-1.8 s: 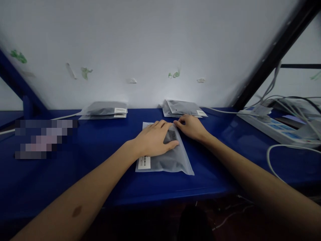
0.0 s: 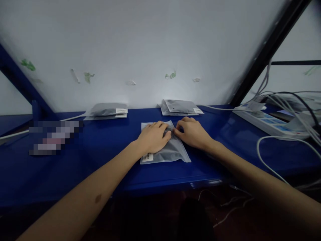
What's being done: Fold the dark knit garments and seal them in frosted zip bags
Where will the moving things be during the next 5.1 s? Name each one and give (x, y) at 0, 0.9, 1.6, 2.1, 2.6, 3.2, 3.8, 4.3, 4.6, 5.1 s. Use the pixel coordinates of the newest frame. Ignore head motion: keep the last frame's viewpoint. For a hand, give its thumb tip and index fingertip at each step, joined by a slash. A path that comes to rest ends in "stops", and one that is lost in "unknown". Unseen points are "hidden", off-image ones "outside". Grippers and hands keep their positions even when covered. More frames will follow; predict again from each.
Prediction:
frosted zip bag with white label: (164, 143) (158, 140) (158, 140) (158, 141) (159, 140) (162, 139) (141, 142) (141, 142) (141, 142) (137, 141)
black knit garment: (166, 143) (166, 143) (166, 143) (166, 143) (162, 137) (182, 124) (175, 124) stops
left hand: (171, 132)/(169, 127) (167, 129)/(163, 124) (166, 129)/(162, 123) (166, 130)/(163, 123) (168, 128)/(164, 123) (169, 133)/(162, 122) (160, 130)/(152, 130) (159, 130)/(153, 127) (159, 131)/(153, 128) (162, 133)/(149, 126)
right hand: (174, 129)/(177, 132) (172, 120)/(173, 122) (173, 125)/(172, 123) (169, 123)/(169, 125) (164, 129)/(165, 129) (189, 116)/(192, 116) (173, 122)/(176, 128) (171, 121)/(177, 130) stops

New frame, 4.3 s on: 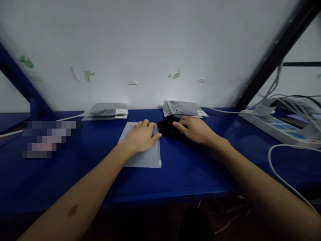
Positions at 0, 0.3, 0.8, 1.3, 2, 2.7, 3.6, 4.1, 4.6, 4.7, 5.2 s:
frosted zip bag with white label: (140, 146) (141, 146) (137, 144) (136, 144) (136, 144) (116, 142) (105, 144) stops
black knit garment: (178, 128) (178, 128) (178, 129) (179, 130) (180, 130) (174, 128) (171, 128) stops
left hand: (161, 133)/(154, 130) (161, 134)/(154, 130) (163, 136)/(150, 129) (170, 142)/(162, 137) (172, 146)/(163, 136) (146, 121)/(140, 129) (149, 125)/(144, 131) stops
right hand: (173, 123)/(179, 133) (174, 123)/(179, 133) (174, 121)/(181, 132) (165, 131)/(177, 131) (168, 131)/(174, 129) unknown

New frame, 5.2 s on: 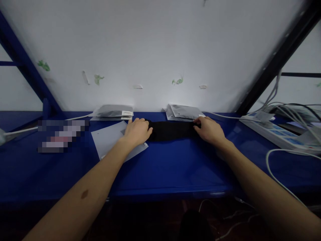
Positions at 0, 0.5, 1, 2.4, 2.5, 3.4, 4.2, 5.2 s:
black knit garment: (173, 131) (173, 130) (174, 133) (179, 127) (181, 130) (178, 143) (177, 143) (184, 151)
left hand: (152, 128)/(148, 131) (151, 128)/(148, 131) (148, 126)/(145, 127) (146, 119)/(145, 120) (146, 122)/(145, 123) (143, 162)/(146, 160) (144, 163)/(146, 161) (164, 142)/(164, 138)
right hand: (195, 126)/(194, 122) (195, 126)/(194, 123) (203, 122)/(200, 121) (217, 116)/(213, 113) (226, 120)/(221, 117) (224, 156)/(217, 153) (225, 155)/(219, 153) (213, 139)/(207, 134)

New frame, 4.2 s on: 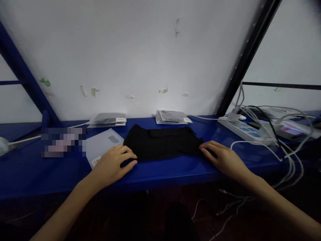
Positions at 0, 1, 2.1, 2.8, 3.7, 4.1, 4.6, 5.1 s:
black knit garment: (164, 143) (170, 149) (167, 154) stops
left hand: (135, 161)/(138, 159) (152, 143)/(153, 139) (151, 134)/(150, 132) stops
right hand: (202, 150)/(198, 150) (193, 138)/(189, 134) (178, 128)/(176, 130) (180, 128)/(178, 130) stops

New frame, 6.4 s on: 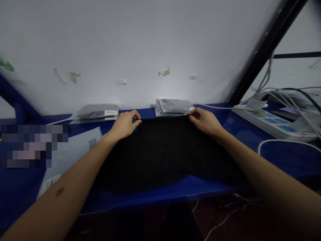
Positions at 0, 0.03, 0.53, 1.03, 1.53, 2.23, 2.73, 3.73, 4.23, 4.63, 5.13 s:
black knit garment: (166, 151) (166, 151) (167, 158) (167, 156) (168, 153) (167, 149) (166, 148) (164, 146) (156, 136) stops
left hand: (140, 121)/(141, 120) (140, 121)/(141, 120) (147, 122)/(147, 126) (146, 130)/(146, 132) (146, 129)/(146, 131) (144, 127)/(144, 128) (144, 127)/(145, 126) (114, 149)/(116, 148) (122, 132)/(123, 134) stops
right hand: (191, 117)/(187, 116) (192, 117)/(187, 115) (190, 113)/(192, 125) (183, 125)/(188, 128) (186, 118)/(189, 123) (189, 123)/(184, 122) (187, 123)/(185, 120) (225, 139)/(217, 136) (189, 122)/(186, 123) (190, 123)/(190, 123) (191, 123)/(189, 123)

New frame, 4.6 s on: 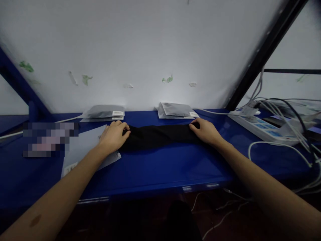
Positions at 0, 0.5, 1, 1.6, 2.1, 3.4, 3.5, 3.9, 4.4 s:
black knit garment: (159, 136) (160, 135) (160, 135) (160, 136) (160, 135) (161, 136) (162, 135) (170, 137) (152, 141)
left hand: (129, 132)/(129, 132) (129, 131)/(129, 132) (128, 131)/(129, 132) (128, 132)/(129, 132) (129, 132)/(129, 132) (182, 157)/(172, 152) (180, 157)/(171, 153) (185, 162)/(177, 155) (190, 167)/(179, 162)
right hand: (190, 125)/(190, 125) (191, 126)/(189, 125) (191, 126)/(189, 126) (191, 126)/(189, 126) (191, 126)/(189, 126) (192, 123)/(190, 123) (193, 120)/(190, 121) (204, 111)/(194, 111) (149, 116)/(150, 117)

